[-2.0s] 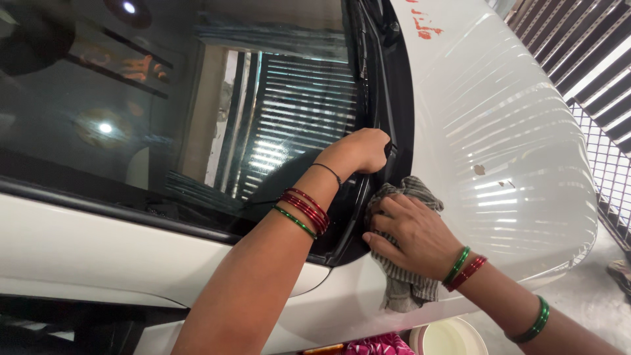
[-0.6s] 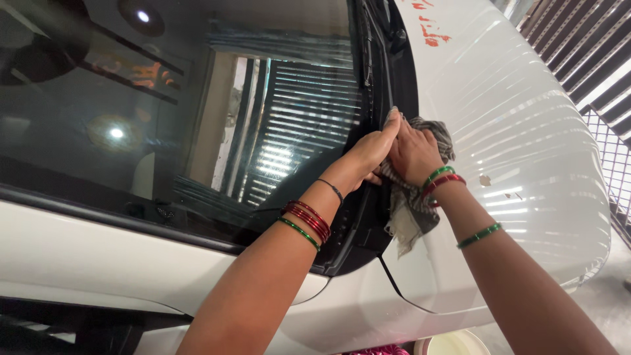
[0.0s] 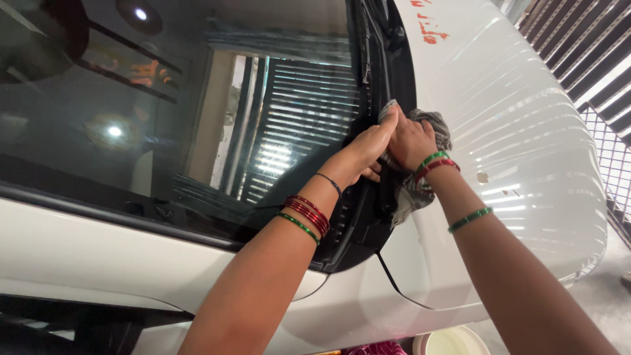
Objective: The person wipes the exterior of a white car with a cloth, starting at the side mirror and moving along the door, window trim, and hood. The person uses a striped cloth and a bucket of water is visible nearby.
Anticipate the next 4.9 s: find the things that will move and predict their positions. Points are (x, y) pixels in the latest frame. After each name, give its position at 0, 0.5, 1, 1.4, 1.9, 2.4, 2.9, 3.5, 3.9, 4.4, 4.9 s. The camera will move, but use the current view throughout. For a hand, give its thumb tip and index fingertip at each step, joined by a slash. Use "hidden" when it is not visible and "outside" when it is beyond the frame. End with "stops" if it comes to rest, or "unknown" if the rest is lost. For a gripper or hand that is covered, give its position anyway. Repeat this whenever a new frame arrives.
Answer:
grey striped cloth: (418, 158) (414, 174) (415, 160) (412, 133) (411, 96) (414, 104) (413, 135) (409, 171) (410, 164) (406, 133) (406, 102)
left hand: (393, 108)/(384, 128) (387, 104)/(381, 122) (377, 90)/(378, 110) (373, 82)/(378, 98) (368, 74)/(386, 97) (369, 72)/(378, 90) (366, 72)/(377, 95) (366, 71)/(374, 108) (363, 79)/(360, 90) (359, 80)/(356, 92) (359, 77)/(362, 93)
right hand: (385, 129)/(396, 107) (382, 165)/(396, 132) (381, 146)/(388, 113) (373, 115)/(380, 88) (370, 99)/(381, 87) (372, 112)/(380, 98) (377, 152)/(382, 145) (372, 198)/(369, 182) (373, 189)/(370, 177) (372, 149)/(374, 146) (375, 123)/(377, 119)

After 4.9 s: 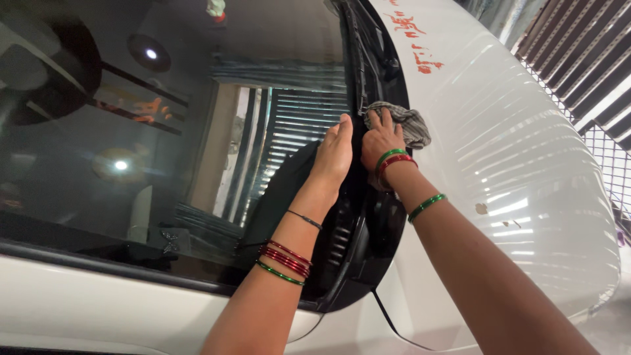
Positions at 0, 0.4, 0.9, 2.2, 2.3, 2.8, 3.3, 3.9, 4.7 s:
grey striped cloth: (397, 130) (397, 131) (399, 178) (428, 212) (426, 208) (419, 170) (416, 139) (417, 180) (418, 161)
left hand: (344, 114)/(350, 126) (346, 110)/(356, 131) (350, 115)/(360, 131) (358, 123)/(356, 133) (357, 125)/(355, 133) (355, 126)/(355, 135) (357, 124)/(365, 143) (359, 124)/(369, 148) (366, 122)/(368, 156)
right hand: (367, 152)/(369, 148) (368, 154)/(369, 150) (367, 205)/(369, 194) (408, 209)/(406, 190) (407, 203)/(402, 189) (397, 169)/(390, 160) (396, 145)/(385, 132) (396, 192)/(385, 182) (397, 170)/(385, 158)

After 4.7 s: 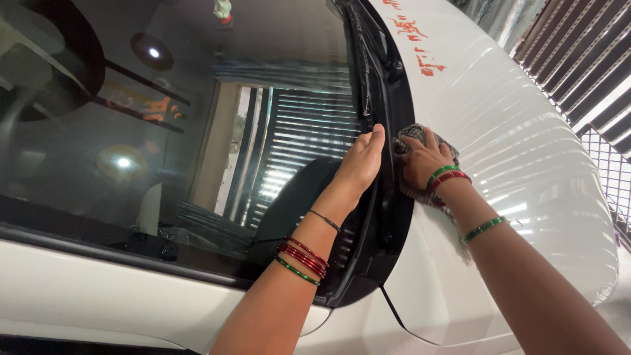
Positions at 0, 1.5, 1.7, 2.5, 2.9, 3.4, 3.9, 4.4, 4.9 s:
grey striped cloth: (426, 163) (424, 188) (425, 188) (421, 156) (425, 152) (430, 147) (433, 138) (433, 126) (433, 135)
left hand: (378, 123)/(378, 156) (374, 128)/(366, 161) (374, 130)/(367, 163) (386, 157)/(365, 150) (408, 150)/(397, 132) (454, 169)/(442, 155) (397, 142)/(400, 108) (399, 138)/(395, 107) (400, 130)/(397, 107)
right hand: (405, 171)/(393, 159) (403, 201)/(394, 193) (404, 200)/(394, 192) (399, 165)/(390, 153) (401, 166)/(401, 150) (400, 172)/(405, 149) (402, 151)/(402, 137) (406, 136)/(403, 129) (404, 151)/(404, 140)

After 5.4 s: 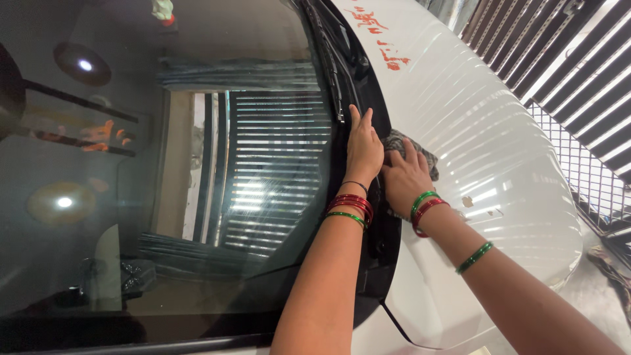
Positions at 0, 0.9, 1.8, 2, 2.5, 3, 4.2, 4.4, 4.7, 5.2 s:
grey striped cloth: (410, 161) (417, 182) (425, 206) (420, 189) (417, 174) (418, 206) (407, 154) (408, 156) (413, 182) (419, 201)
right hand: (388, 179)/(380, 166) (383, 165)/(389, 151) (394, 191)/(396, 193) (392, 170)/(388, 165) (390, 159)/(385, 153) (386, 200)/(385, 192) (391, 136)/(385, 118) (389, 141)/(388, 121) (393, 169)/(393, 145) (394, 217)/(387, 187)

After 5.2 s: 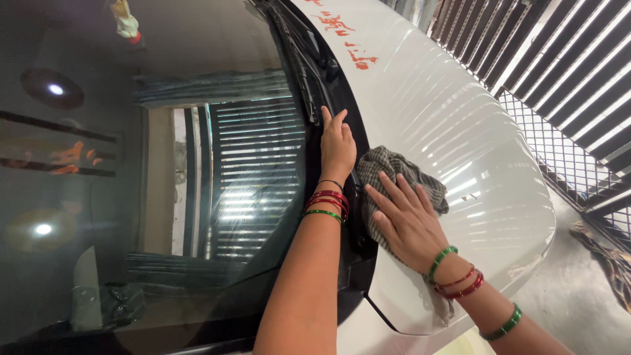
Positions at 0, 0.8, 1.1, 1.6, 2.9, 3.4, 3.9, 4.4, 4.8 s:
grey striped cloth: (401, 195) (428, 152) (435, 160) (414, 198) (442, 162) (444, 192) (421, 189) (443, 164) (471, 178)
left hand: (342, 123)/(344, 111) (340, 123)/(343, 110) (341, 123)/(342, 110) (337, 124)/(338, 111) (333, 130)/(331, 118) (333, 136)/(331, 118) (375, 167)/(354, 146) stops
right hand: (378, 213)/(369, 184) (409, 141)/(407, 123) (415, 157)/(415, 137) (389, 217)/(382, 192) (420, 159)/(419, 141) (418, 206)/(414, 181) (394, 205)/(386, 182) (423, 164)/(419, 145) (452, 175)/(453, 158)

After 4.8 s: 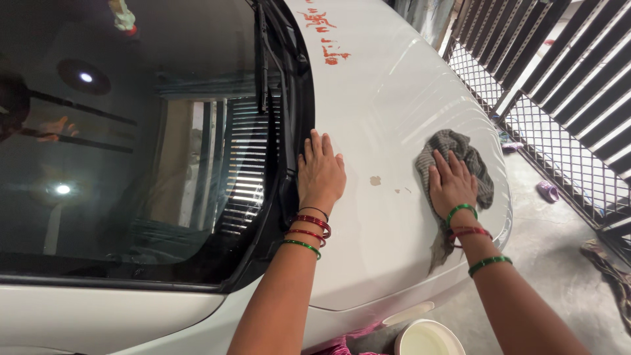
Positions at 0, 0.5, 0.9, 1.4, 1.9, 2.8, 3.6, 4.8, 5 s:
grey striped cloth: (453, 174) (409, 202) (396, 186) (451, 174) (451, 209) (412, 196) (425, 214) (466, 192) (464, 201)
left hand: (339, 154)/(323, 134) (337, 154)/(320, 134) (336, 153)/(320, 133) (336, 153)/(321, 134) (334, 153)/(318, 134) (329, 158)/(318, 139) (311, 191)/(302, 172) (312, 191)/(301, 189) (314, 189)/(305, 195)
right hand: (431, 169)/(437, 151) (378, 217)/(381, 190) (369, 196)/(367, 172) (430, 168)/(434, 150) (423, 206)/(430, 184) (387, 204)/(387, 180) (393, 221)/(399, 195) (443, 187)/(447, 168) (435, 193)/(441, 172)

